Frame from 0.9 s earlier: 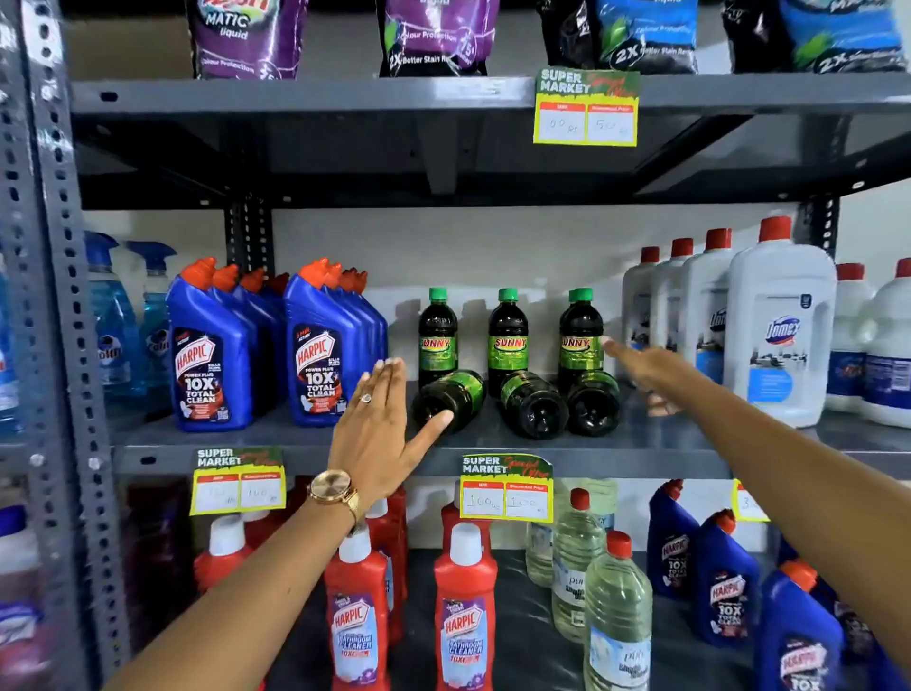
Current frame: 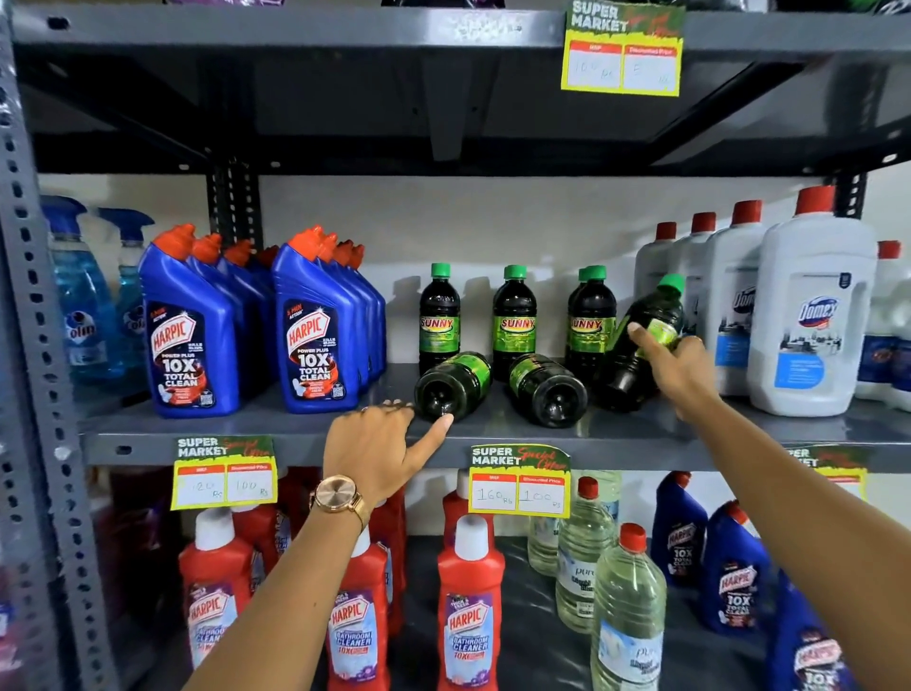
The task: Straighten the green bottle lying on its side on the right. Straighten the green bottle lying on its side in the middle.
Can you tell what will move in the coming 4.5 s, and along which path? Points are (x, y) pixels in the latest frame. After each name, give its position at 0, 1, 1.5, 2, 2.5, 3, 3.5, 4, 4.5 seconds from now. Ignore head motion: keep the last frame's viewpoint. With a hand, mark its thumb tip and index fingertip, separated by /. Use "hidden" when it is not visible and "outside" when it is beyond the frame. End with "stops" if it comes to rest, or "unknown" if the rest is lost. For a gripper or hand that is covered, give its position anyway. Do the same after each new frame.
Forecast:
dark Sunny bottle with green cap: (642, 346) (617, 332) (614, 335) stops
dark Sunny bottle with green cap: (548, 390) (548, 390) (548, 390) (548, 390) (545, 391) (530, 335) stops
right hand: (629, 321)/(653, 356) (589, 357)/(619, 357) (593, 363)/(613, 362) (587, 337)/(658, 337) (512, 362)/(549, 385) (509, 319)/(551, 333) (499, 355)/(527, 349) (496, 349)/(546, 344) (492, 364)/(539, 354)

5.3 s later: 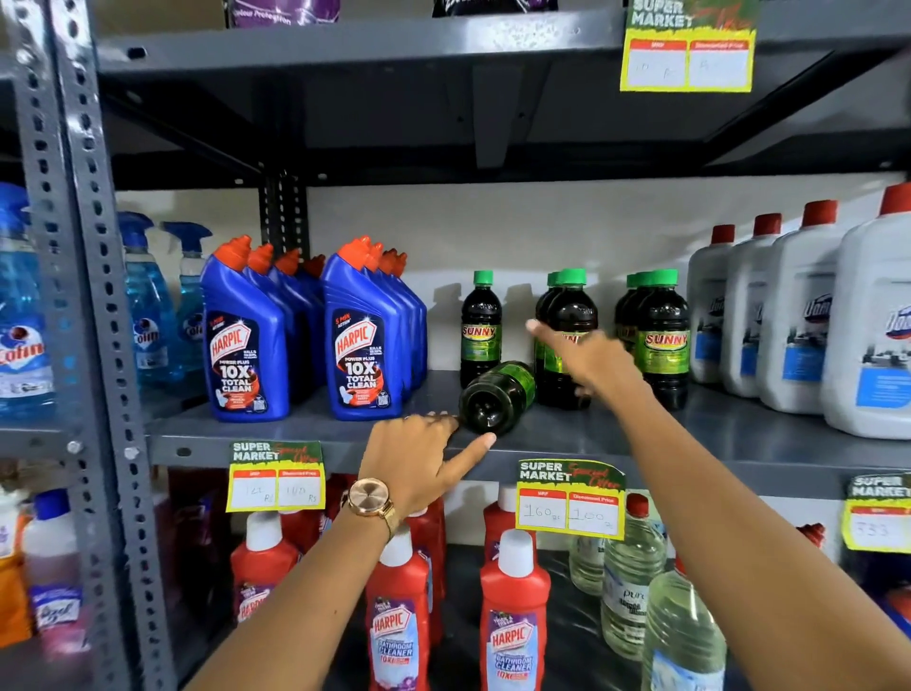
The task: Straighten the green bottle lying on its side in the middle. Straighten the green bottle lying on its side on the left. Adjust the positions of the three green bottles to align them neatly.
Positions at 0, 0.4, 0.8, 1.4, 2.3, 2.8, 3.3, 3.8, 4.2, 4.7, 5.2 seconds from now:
dark Sunny bottle with green cap: (498, 398) (500, 401) (489, 342) (476, 341) (482, 341) (486, 340) stops
left hand: (491, 436)/(457, 431) (489, 433)/(450, 439) (486, 431)/(445, 441) (484, 430)/(446, 436) (485, 430)/(447, 439) (485, 431)/(449, 439) (493, 389)/(442, 354) (510, 393)/(484, 375) (504, 396)/(483, 379) (504, 395)/(480, 378) (573, 395)/(531, 366)
right hand: (536, 314)/(565, 365) (489, 365)/(510, 401) (468, 338)/(506, 361) (448, 365)/(493, 355) (449, 374)/(499, 358) (455, 376)/(495, 361) (550, 400)/(601, 387) (540, 388)/(582, 371) (549, 388)/(580, 366) (547, 388)/(582, 368) (645, 384)/(682, 389)

